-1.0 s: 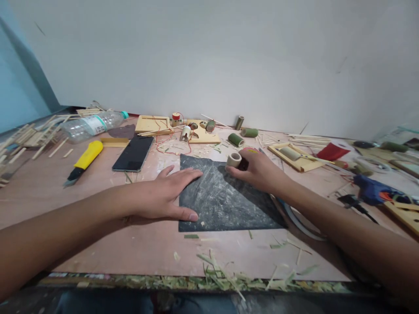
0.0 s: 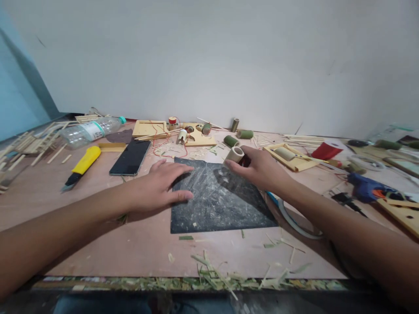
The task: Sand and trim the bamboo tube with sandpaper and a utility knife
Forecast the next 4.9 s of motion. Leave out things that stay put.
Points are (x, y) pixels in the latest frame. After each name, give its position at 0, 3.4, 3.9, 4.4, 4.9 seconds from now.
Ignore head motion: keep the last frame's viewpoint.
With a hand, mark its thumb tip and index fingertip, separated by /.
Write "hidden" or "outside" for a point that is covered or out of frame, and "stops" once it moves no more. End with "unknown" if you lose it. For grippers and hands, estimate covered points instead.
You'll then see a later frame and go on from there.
pale bamboo tube: (234, 156) hidden hidden (263, 133) (253, 136)
black sandpaper sheet: (216, 197) (213, 132) (207, 135) (212, 148) (202, 193)
left hand: (192, 194)/(194, 170) (230, 107)/(229, 112) (213, 103)/(219, 112) (194, 122)/(203, 121) (196, 163)/(193, 151)

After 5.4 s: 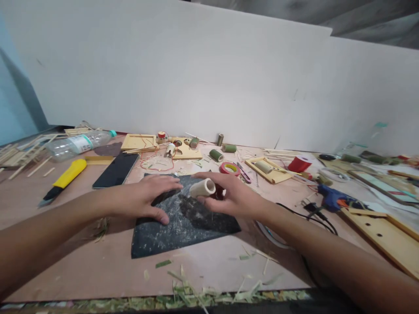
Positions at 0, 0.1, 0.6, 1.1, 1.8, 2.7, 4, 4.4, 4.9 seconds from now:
pale bamboo tube: (202, 188) (199, 196) (195, 215) (194, 214) (195, 214) (203, 187) (208, 187) (204, 185) (208, 182)
left hand: (170, 218)/(183, 187) (178, 196)/(185, 178) (178, 197)/(183, 195) (179, 199)/(180, 197) (184, 209)/(179, 214) (180, 196)/(183, 187) (184, 229)/(190, 194) stops
right hand: (203, 200)/(193, 184) (202, 207)/(186, 179) (197, 229)/(174, 194) (193, 229)/(176, 208) (193, 227)/(179, 215) (198, 185)/(207, 198) (202, 191)/(221, 200) (199, 188)/(216, 197) (204, 170)/(216, 191)

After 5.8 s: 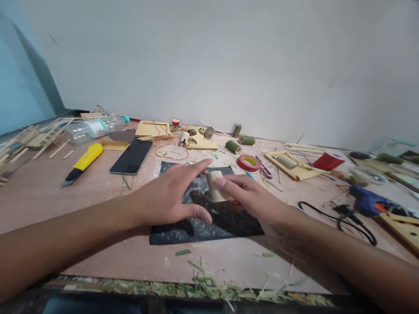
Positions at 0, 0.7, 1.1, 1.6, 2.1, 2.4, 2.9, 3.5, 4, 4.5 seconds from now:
pale bamboo tube: (217, 185) (200, 172) (200, 172) (199, 173) (202, 181) (202, 187) (210, 181) (212, 186) stops
left hand: (212, 218)/(216, 167) (204, 186)/(200, 165) (204, 186)/(200, 165) (204, 186)/(200, 165) (203, 195)/(201, 172) (202, 201)/(204, 178) (212, 239)/(217, 223) (180, 139)/(190, 164) (171, 128)/(196, 137) (171, 129)/(196, 141)
right hand: (214, 180)/(232, 198) (238, 207)/(237, 204) (242, 214)/(240, 209) (244, 218)/(240, 214) (244, 217)/(241, 215) (230, 203)/(233, 203) (241, 167)/(224, 176) (224, 199)/(200, 179) (220, 198)/(199, 182) (220, 199)/(198, 184)

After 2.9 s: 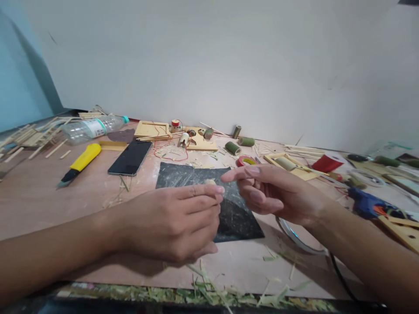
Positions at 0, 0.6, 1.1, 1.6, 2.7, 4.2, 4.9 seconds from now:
left hand: (212, 243)/(217, 227) (181, 140)/(190, 166) (171, 129)/(196, 138) (172, 130)/(197, 142) (184, 144)/(205, 164) (169, 132)/(188, 149) (183, 146)/(197, 168)
right hand: (243, 169)/(224, 178) (225, 202)/(200, 181) (220, 201)/(199, 184) (220, 201)/(198, 187) (225, 204)/(192, 197) (257, 180)/(250, 201) (254, 180)/(254, 201)

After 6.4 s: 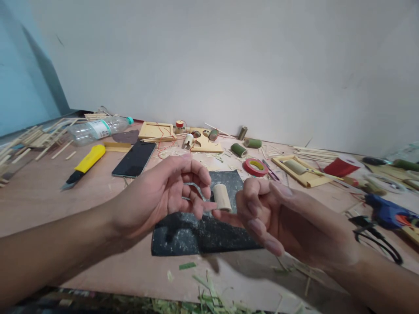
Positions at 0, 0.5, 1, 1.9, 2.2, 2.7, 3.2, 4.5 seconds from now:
pale bamboo tube: (222, 197) (222, 197) (226, 187) (223, 191) (223, 196) (220, 195) (214, 194) (224, 189)
left hand: (193, 152)/(210, 182) (209, 199)/(208, 189) (204, 237)/(200, 186) unknown
right hand: (269, 183)/(265, 214) (225, 214)/(219, 183) (225, 200)/(226, 175) (224, 204)/(229, 181) (223, 208)/(231, 198) (221, 205)/(225, 199) (217, 202)/(213, 189) (222, 194)/(216, 183)

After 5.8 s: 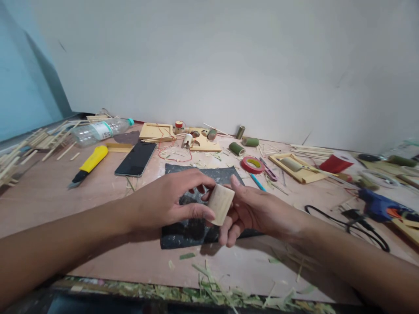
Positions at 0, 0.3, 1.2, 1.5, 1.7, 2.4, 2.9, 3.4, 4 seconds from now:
pale bamboo tube: (221, 204) (220, 213) (218, 228) (219, 223) (217, 227) (221, 199) (211, 198) (216, 197) (215, 194)
left hand: (216, 216)/(217, 191) (219, 224)/(227, 188) (220, 199)/(229, 203) (226, 229)/(226, 198) (222, 206)/(227, 200) (222, 227)/(227, 181) (222, 224)/(219, 164) (219, 223)/(220, 179) (220, 218)/(218, 176)
right hand: (227, 176)/(212, 217) (228, 179)/(202, 206) (222, 187)/(204, 239) (220, 191)/(194, 212) (220, 192)/(203, 233) (226, 186)/(215, 205) (220, 196)/(205, 177) (223, 203)/(205, 177) (222, 198)/(211, 175)

